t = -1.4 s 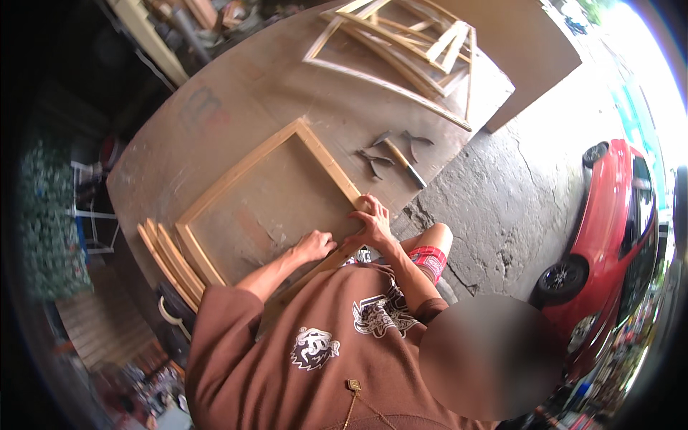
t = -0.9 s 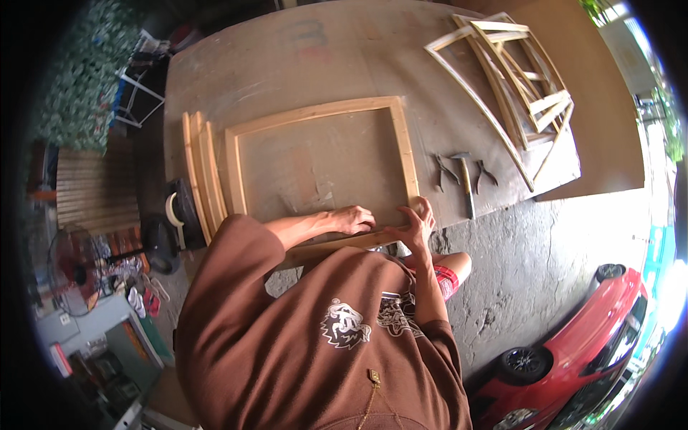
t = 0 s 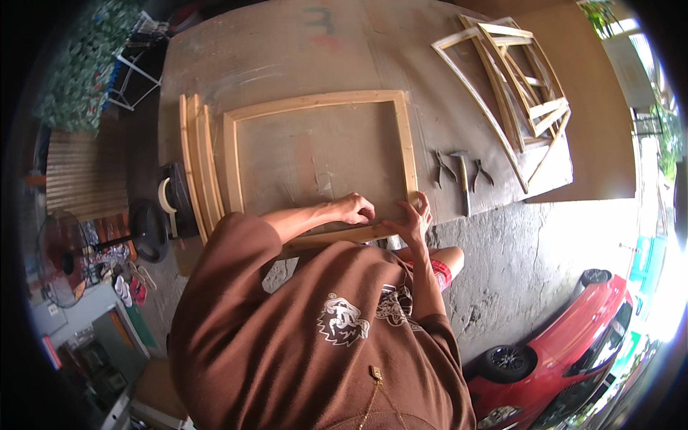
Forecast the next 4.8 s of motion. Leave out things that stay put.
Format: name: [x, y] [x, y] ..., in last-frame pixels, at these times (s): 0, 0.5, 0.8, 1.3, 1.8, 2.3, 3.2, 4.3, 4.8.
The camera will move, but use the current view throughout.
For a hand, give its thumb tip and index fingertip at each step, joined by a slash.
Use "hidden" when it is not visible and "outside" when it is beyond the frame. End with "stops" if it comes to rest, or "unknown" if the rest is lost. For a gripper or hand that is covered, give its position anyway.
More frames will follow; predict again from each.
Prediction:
left hand: [367, 222]/[371, 216] [358, 216]/[364, 215] [354, 202]/[354, 200] [356, 196]/[358, 195] [354, 197]/[354, 195] [355, 198]/[349, 196] [354, 204]/[351, 202] [346, 177]/[343, 175] [319, 131]/[313, 130]
right hand: [386, 223]/[401, 202] [378, 223]/[393, 201] [368, 208]/[381, 190] [366, 200]/[380, 184] [367, 202]/[381, 186] [366, 203]/[380, 186] [368, 210]/[381, 193] [388, 222]/[402, 203] [387, 223]/[401, 204]

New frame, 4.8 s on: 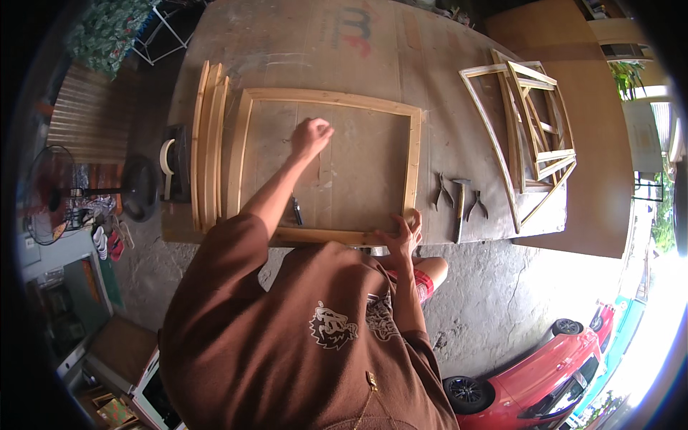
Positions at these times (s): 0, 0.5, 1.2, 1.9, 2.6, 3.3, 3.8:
left hand: [331, 130]/[326, 127] [373, 115]/[379, 119] [369, 119]/[374, 116] [357, 111]/[359, 116] [358, 103]/[353, 115] [353, 103]/[359, 111] [368, 111]/[358, 115]
right hand: [377, 233]/[394, 217] [377, 236]/[395, 218] [379, 239]/[397, 220] [368, 233]/[387, 214] [365, 229]/[383, 212] [389, 233]/[414, 207] [393, 238]/[409, 211]

